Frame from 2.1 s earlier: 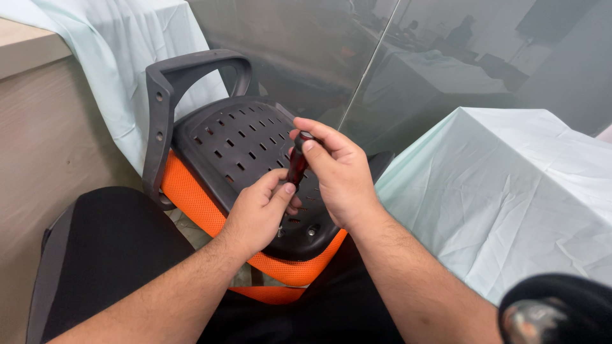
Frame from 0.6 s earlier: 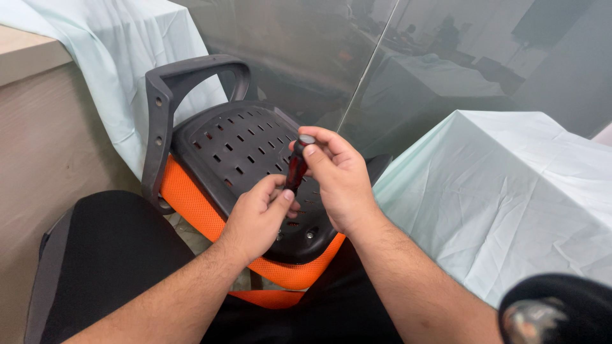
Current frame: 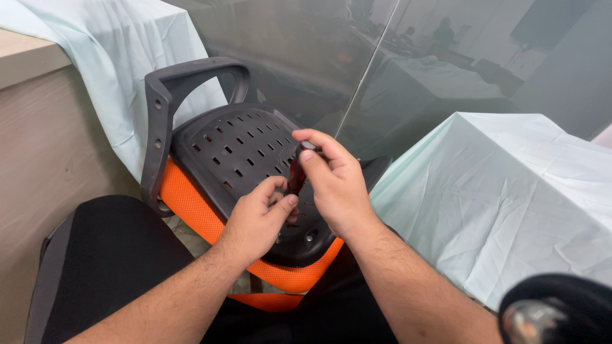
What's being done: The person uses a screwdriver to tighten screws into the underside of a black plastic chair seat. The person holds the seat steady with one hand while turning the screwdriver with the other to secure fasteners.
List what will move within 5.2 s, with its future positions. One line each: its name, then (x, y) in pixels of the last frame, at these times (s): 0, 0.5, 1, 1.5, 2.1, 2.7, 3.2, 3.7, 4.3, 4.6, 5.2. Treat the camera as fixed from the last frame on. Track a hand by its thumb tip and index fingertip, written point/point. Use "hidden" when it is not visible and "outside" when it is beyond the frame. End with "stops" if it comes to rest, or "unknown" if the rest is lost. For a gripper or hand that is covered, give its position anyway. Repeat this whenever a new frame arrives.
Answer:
left hand: (294, 198)/(294, 191) (290, 192)/(295, 190) (296, 205)/(288, 195) (293, 196)/(294, 193) (298, 198)/(290, 190) (286, 187)/(296, 188) (296, 198)/(291, 192) (291, 193)/(295, 190) (298, 183)/(293, 176) (290, 177)/(294, 171) (287, 181)/(294, 179)
right hand: (304, 152)/(294, 133) (302, 155)/(294, 133) (299, 157)/(293, 136) (304, 154)/(291, 137) (299, 157)/(293, 136) (300, 157)/(292, 137) (294, 157)/(287, 140) (305, 159)/(289, 137) (293, 161)/(288, 140) (296, 160)/(292, 135) (304, 155)/(292, 137)

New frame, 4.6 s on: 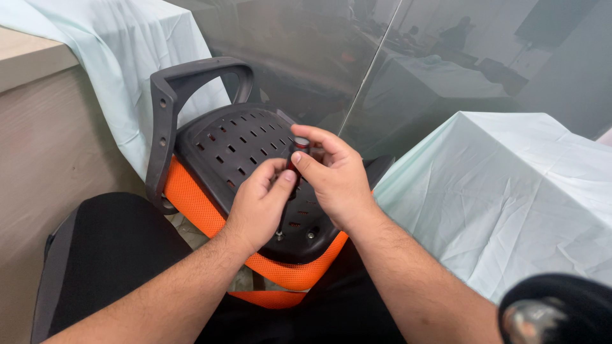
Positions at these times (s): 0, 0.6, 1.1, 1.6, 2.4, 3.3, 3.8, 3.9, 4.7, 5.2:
left hand: (291, 174)/(295, 169) (289, 179)/(295, 177) (296, 190)/(290, 185) (288, 179)/(296, 179) (300, 196)/(290, 184) (295, 181)/(302, 181) (297, 187)/(296, 180) (299, 193)/(294, 186) (298, 186)/(300, 178) (299, 183)/(298, 176)
right hand: (297, 157)/(293, 133) (305, 152)/(293, 135) (294, 151)/(289, 141) (305, 154)/(294, 135) (296, 156)/(288, 134) (308, 153)/(299, 133) (304, 153)/(304, 131) (303, 155)/(301, 137) (308, 151)/(299, 138) (304, 154)/(298, 134)

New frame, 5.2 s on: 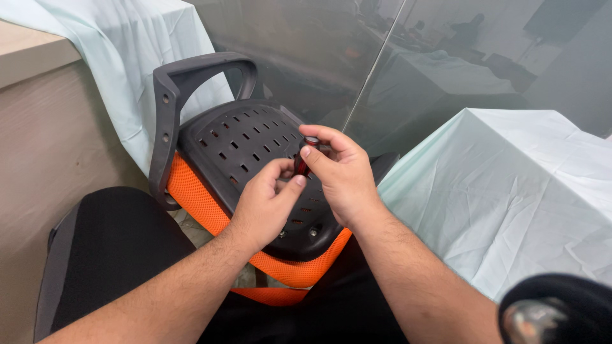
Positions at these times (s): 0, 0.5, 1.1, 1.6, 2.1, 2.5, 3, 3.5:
left hand: (302, 179)/(302, 172) (306, 185)/(302, 178) (296, 177)/(307, 169) (298, 175)/(307, 170) (301, 181)/(290, 165) (300, 183)/(292, 177) (296, 181)/(296, 178) (296, 179)/(295, 170)

